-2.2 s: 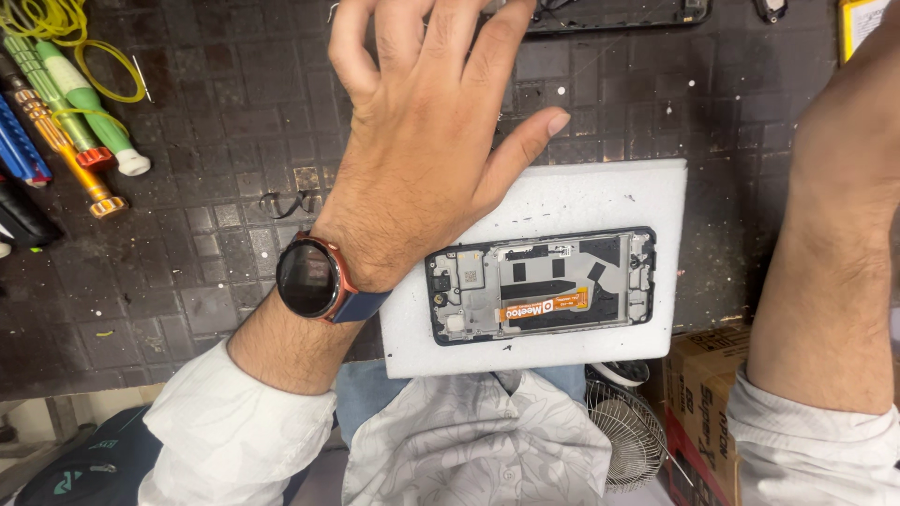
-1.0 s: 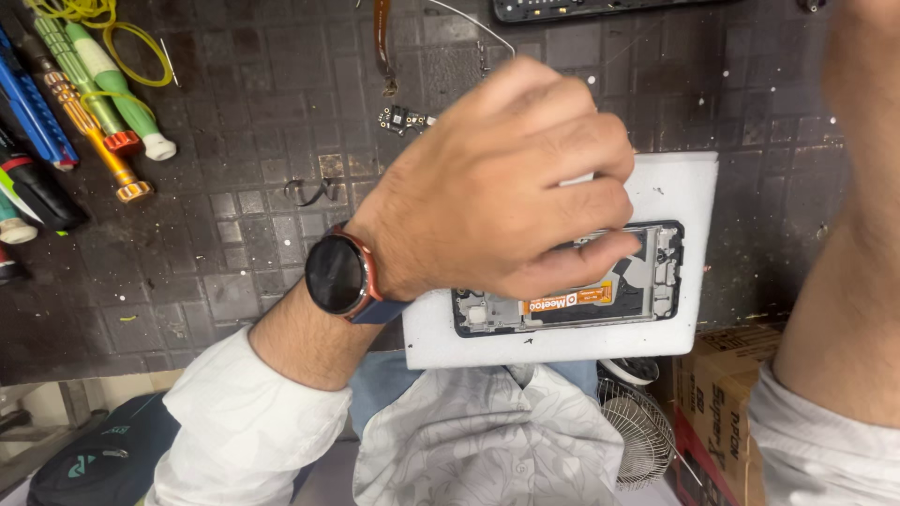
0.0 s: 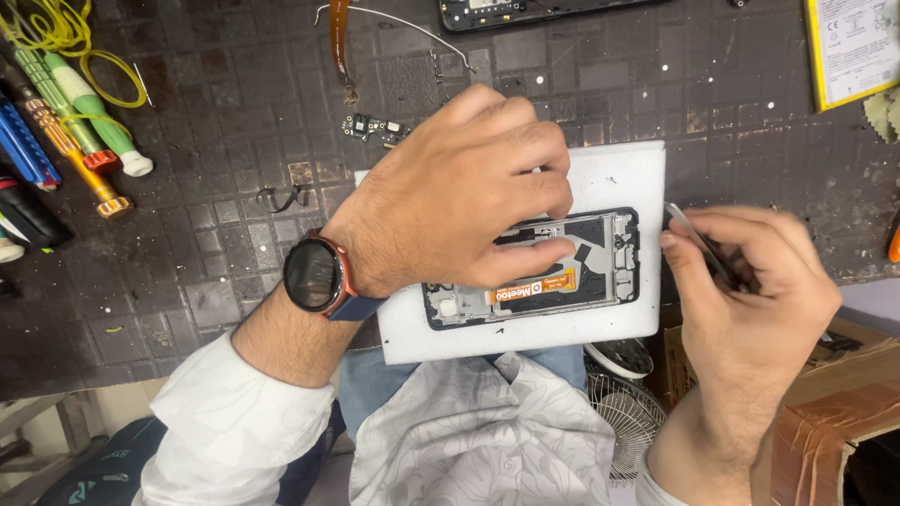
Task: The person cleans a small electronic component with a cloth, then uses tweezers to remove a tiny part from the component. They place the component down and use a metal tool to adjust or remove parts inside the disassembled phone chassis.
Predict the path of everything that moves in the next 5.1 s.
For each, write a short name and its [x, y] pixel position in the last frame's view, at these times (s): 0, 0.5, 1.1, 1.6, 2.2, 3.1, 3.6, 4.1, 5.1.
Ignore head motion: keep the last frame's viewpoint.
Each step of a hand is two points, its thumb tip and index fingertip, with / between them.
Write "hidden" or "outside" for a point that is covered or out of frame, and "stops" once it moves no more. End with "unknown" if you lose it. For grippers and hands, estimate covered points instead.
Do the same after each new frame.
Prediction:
metal tweezers: [707, 250] [830, 302] [716, 323] [716, 320] [699, 337] [683, 340] [667, 359] [639, 335] [684, 341]
left hand: [565, 254]/[539, 214] [549, 225]/[548, 214] [564, 235]/[548, 202] stops
right hand: [669, 230]/[694, 213] [858, 286]/[825, 262] [689, 298]/[703, 292] [689, 299]/[705, 289] [664, 309]/[683, 287] [655, 318]/[681, 306] [628, 313]/[660, 309] [613, 306]/[642, 303] [656, 317]/[682, 312]

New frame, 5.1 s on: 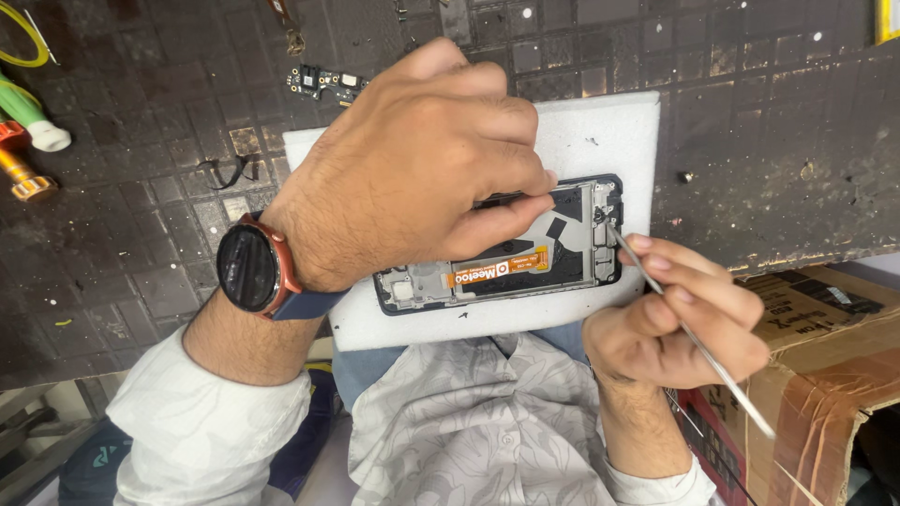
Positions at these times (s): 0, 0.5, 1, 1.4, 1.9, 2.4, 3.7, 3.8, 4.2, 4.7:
metal tweezers: [690, 332] [695, 330] [691, 327] [631, 344] [688, 326] [763, 207] [750, 177] [751, 175] [754, 177] [767, 184]
right hand: [659, 306]/[690, 296] [665, 301]/[697, 292] [657, 293]/[687, 282] [597, 288]/[630, 288] [635, 268]/[656, 255] [700, 193]/[690, 211] [683, 169]/[674, 185] [688, 171]/[677, 180] [690, 174]/[681, 174] [707, 174]/[710, 175]

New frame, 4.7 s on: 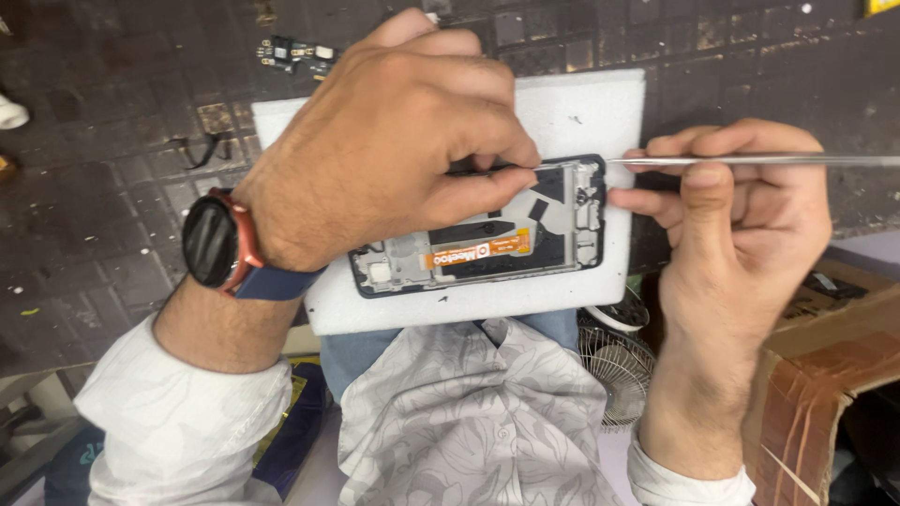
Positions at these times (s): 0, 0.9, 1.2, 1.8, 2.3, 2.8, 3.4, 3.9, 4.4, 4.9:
metal tweezers: [759, 159] [738, 119] [735, 113] [740, 105] [738, 105] [739, 108] [734, 113] [764, 117] [760, 127] [759, 140]
right hand: [698, 149]/[702, 152] [651, 137]/[663, 143] [643, 140]/[655, 141] [654, 139]/[659, 140] [643, 137]/[655, 135] [640, 146]/[649, 148] [636, 151]/[654, 146] [651, 152]/[667, 145] [645, 154]/[666, 151] [632, 172]/[651, 163]

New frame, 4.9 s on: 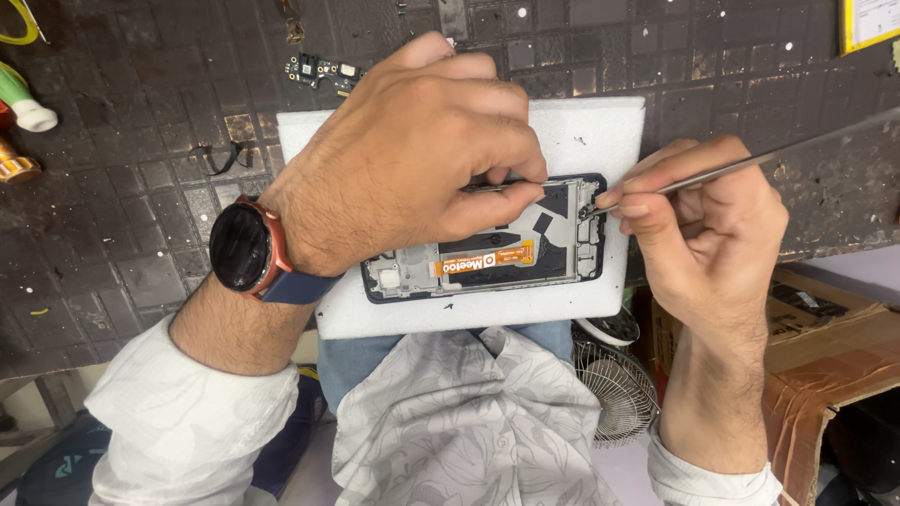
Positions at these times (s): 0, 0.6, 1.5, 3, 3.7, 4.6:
metal tweezers: [745, 163] [700, 308] [675, 305] [689, 290] [681, 297] [649, 311]
left hand: [532, 196]/[516, 187] [533, 198]/[515, 189] [536, 199]/[521, 188] [535, 201]/[513, 186] [533, 198]/[515, 180] [598, 245]/[589, 220]
right hand: [631, 189]/[648, 181] [593, 242]/[626, 245] [590, 226]/[629, 243] [602, 224]/[642, 232] [581, 221]/[621, 232] [573, 229]/[611, 240]

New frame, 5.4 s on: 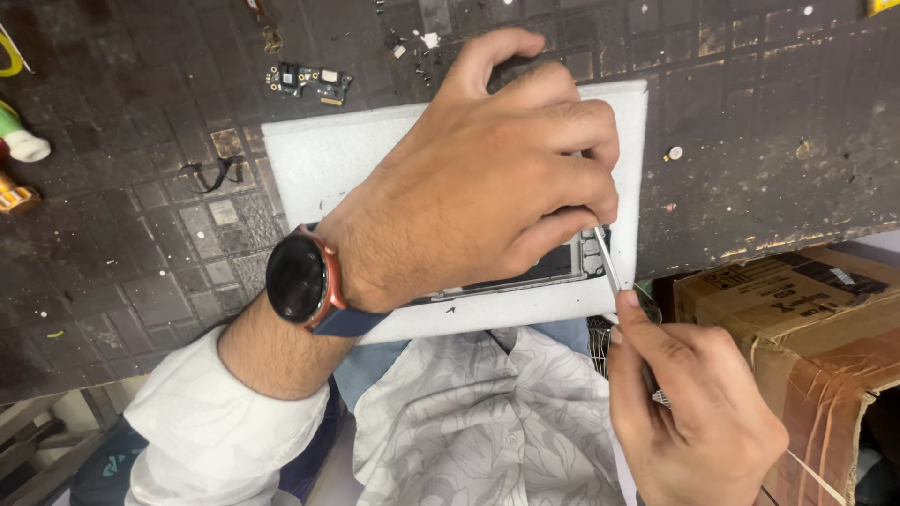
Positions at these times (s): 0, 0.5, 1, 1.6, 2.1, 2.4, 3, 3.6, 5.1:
metal tweezers: [629, 316] [638, 287] [644, 288] [668, 265] [669, 287] [670, 294] [652, 292] [651, 293] [674, 256]
left hand: [595, 232]/[592, 229] [554, 224]/[603, 213] [555, 227]/[599, 213] [552, 228]/[601, 211] [555, 228]/[608, 201] stops
right hand: [621, 332]/[632, 301] [660, 315]/[655, 273] [643, 299]/[664, 279] [653, 269]/[682, 252] [654, 295]/[682, 271] [648, 294]/[670, 280] [645, 290]/[665, 295] [641, 294]/[659, 298] [659, 260]/[686, 242]

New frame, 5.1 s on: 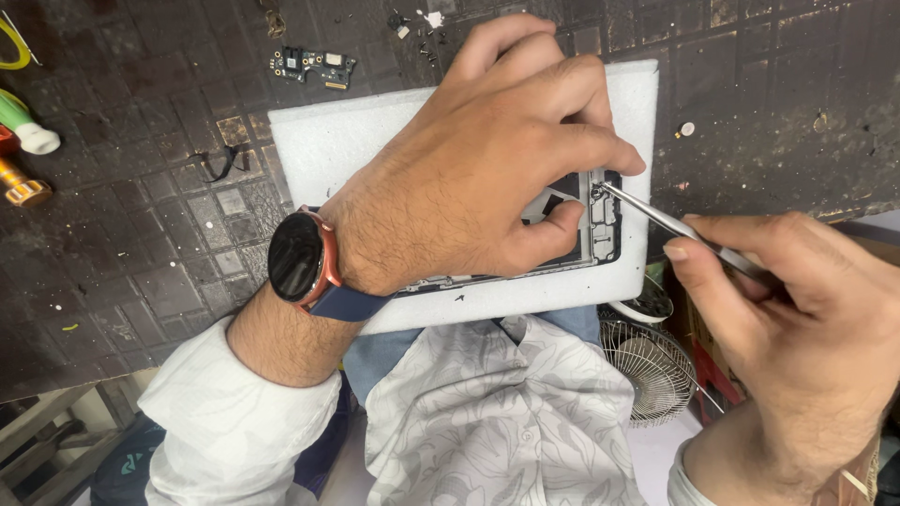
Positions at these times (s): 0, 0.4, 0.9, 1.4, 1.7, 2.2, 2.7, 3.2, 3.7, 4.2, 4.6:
metal tweezers: [692, 235] [687, 217] [675, 205] [677, 201] [681, 220] [672, 228] [667, 236] stops
right hand: [675, 240]/[704, 220] [668, 227]/[695, 192] [678, 208]/[681, 187] [642, 197]/[656, 178] [632, 204]/[659, 198] [625, 203]/[645, 193] [618, 203]/[644, 202] [615, 203]/[644, 207] [610, 202]/[636, 202] stops

